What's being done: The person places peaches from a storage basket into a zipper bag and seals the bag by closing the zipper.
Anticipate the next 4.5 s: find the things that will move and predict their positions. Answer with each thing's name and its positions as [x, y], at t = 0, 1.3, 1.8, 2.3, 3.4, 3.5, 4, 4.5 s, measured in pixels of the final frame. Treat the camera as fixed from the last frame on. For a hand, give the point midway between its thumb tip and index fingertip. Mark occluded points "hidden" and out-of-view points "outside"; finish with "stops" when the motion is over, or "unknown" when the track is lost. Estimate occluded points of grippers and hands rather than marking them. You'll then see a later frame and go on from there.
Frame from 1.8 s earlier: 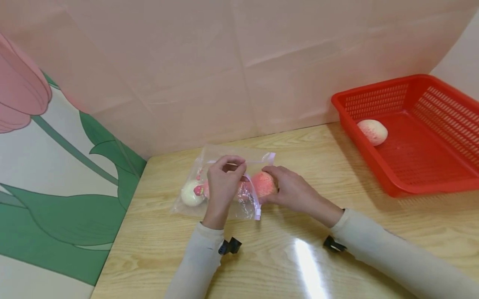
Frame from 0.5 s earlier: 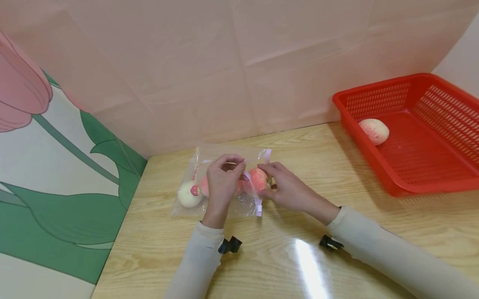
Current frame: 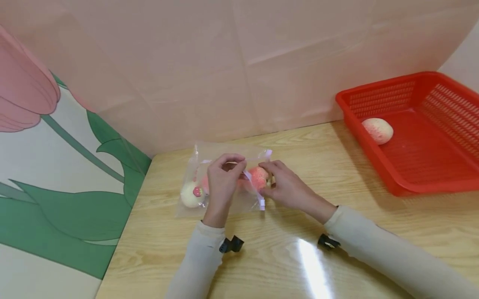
pink and cream peach: [257, 179] [258, 188] [255, 185] [255, 192] [249, 193] [249, 189] [251, 183] [243, 182]
right hand: [268, 178] [269, 186] [268, 184] [269, 189] [262, 191] [264, 189] [269, 187] [265, 184]

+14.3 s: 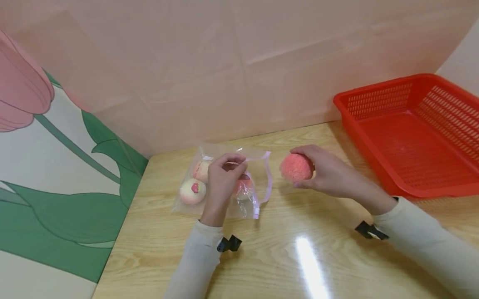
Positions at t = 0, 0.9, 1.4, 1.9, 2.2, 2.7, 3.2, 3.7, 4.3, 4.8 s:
pink and cream peach: [297, 168] [271, 180] [266, 181] [261, 185] [260, 188] [258, 188] [256, 187] [254, 187] [245, 187] [244, 189]
right hand: [302, 170] [277, 181] [272, 182] [271, 184] [271, 186] [269, 188] [272, 190] [273, 189] [271, 187] [278, 171]

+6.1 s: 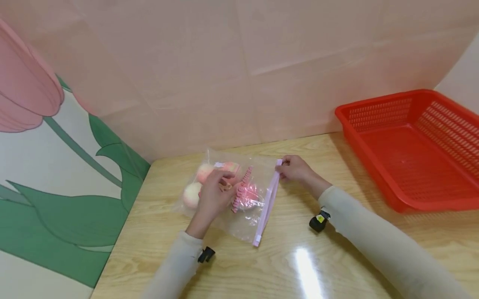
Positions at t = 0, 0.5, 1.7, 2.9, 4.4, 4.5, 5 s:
clear plastic zipper bag: [233, 192] [240, 193] [265, 181] [277, 170] stops
pink and cream peach: [231, 172] [238, 172] [269, 164] [290, 161] stops
pink and cream peach: [248, 196] [248, 196] [261, 189] [271, 180] stops
left hand: [244, 182] [234, 183] [251, 167] [269, 157] [253, 195] stops
right hand: [286, 168] [294, 172] [321, 191] [332, 196] [329, 195] stops

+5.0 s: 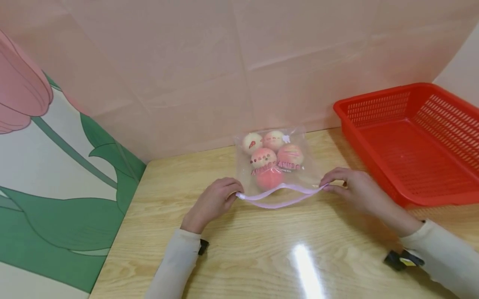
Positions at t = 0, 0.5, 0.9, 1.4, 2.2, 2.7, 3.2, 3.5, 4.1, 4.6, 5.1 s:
left hand: [251, 194] [241, 184] [246, 194] [245, 195] [244, 198] [244, 200] [244, 200] [242, 198] [248, 199] stops
right hand: [331, 188] [336, 182] [335, 180] [321, 189] [280, 197] [247, 201] [249, 200] stops

